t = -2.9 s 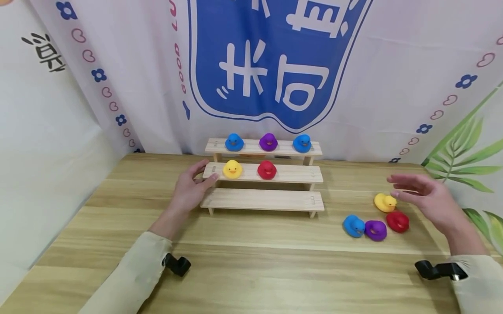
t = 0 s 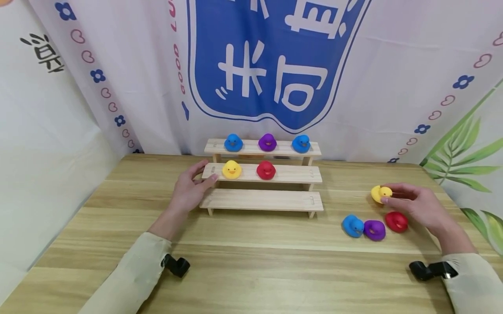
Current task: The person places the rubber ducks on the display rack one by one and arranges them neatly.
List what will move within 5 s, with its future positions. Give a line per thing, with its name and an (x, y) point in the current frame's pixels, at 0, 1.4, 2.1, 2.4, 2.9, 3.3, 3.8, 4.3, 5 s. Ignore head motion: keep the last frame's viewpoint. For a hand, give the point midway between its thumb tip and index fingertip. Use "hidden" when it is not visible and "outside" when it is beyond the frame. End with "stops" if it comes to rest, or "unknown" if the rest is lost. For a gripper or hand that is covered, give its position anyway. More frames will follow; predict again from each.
yellow rubber duck: (381, 194) (363, 179) (345, 173) (335, 169) (320, 168) (313, 167) (305, 169) (301, 170) (301, 170)
right hand: (375, 191) (358, 176) (338, 171) (329, 167) (314, 165) (306, 166) (298, 167) (294, 168) (293, 168)

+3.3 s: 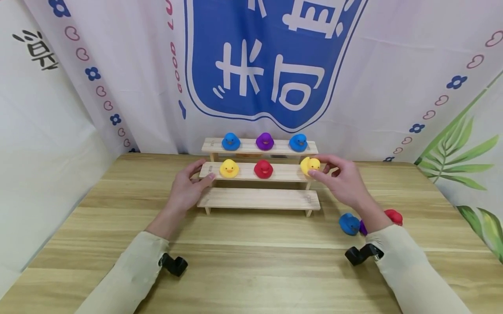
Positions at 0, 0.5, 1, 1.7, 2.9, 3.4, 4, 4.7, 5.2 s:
yellow rubber duck: (310, 166) (303, 168) (299, 168) stops
right hand: (303, 165) (295, 166) (291, 167) (290, 167) (329, 167) (344, 178) (351, 194) (347, 210) (345, 218)

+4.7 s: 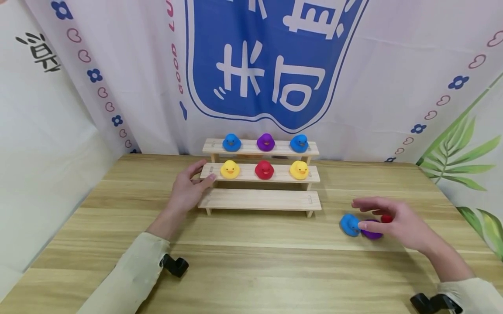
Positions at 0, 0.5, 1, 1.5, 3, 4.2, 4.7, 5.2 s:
blue rubber duck: (350, 225) (350, 225) (350, 224) (349, 224) (343, 206) (323, 196) (310, 195) (300, 194)
right hand: (348, 211) (346, 219) (345, 221) (342, 222) (336, 205) (316, 194) (303, 193) (294, 193)

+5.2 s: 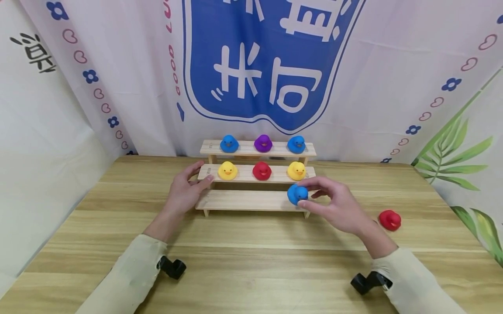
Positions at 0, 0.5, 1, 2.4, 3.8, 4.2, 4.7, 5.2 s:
blue rubber duck: (298, 194) (284, 194) (270, 195) (240, 194) (229, 199) stops
right hand: (291, 193) (279, 195) (263, 194) (232, 194) (219, 198) (219, 199) (219, 199) (229, 197)

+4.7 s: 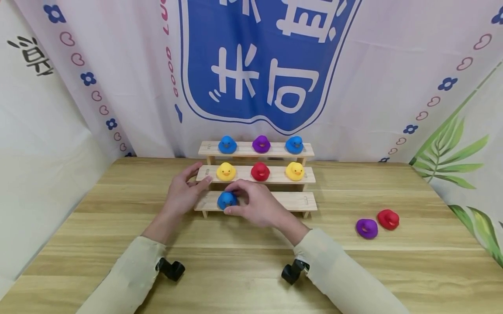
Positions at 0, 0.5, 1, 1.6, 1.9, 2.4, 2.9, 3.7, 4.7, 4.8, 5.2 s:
right hand: (218, 199) (227, 197) (247, 196) (280, 191) (297, 188) (323, 185) (340, 184) (370, 189) (382, 207) (381, 209) (379, 216)

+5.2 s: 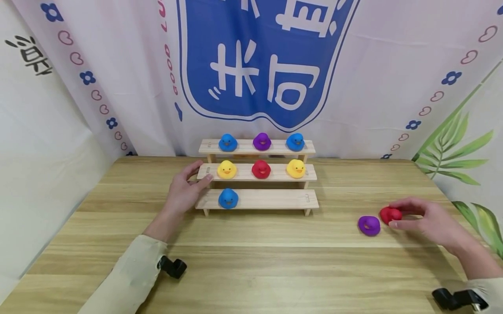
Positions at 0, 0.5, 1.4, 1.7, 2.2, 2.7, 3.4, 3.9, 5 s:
red rubber duck: (391, 215) (389, 210) (366, 189) (358, 185) (348, 184) (334, 184) (314, 185) (305, 185) (290, 188)
right hand: (382, 213) (381, 208) (359, 188) (351, 186) (341, 184) (327, 183) (307, 183) (298, 185) (282, 188)

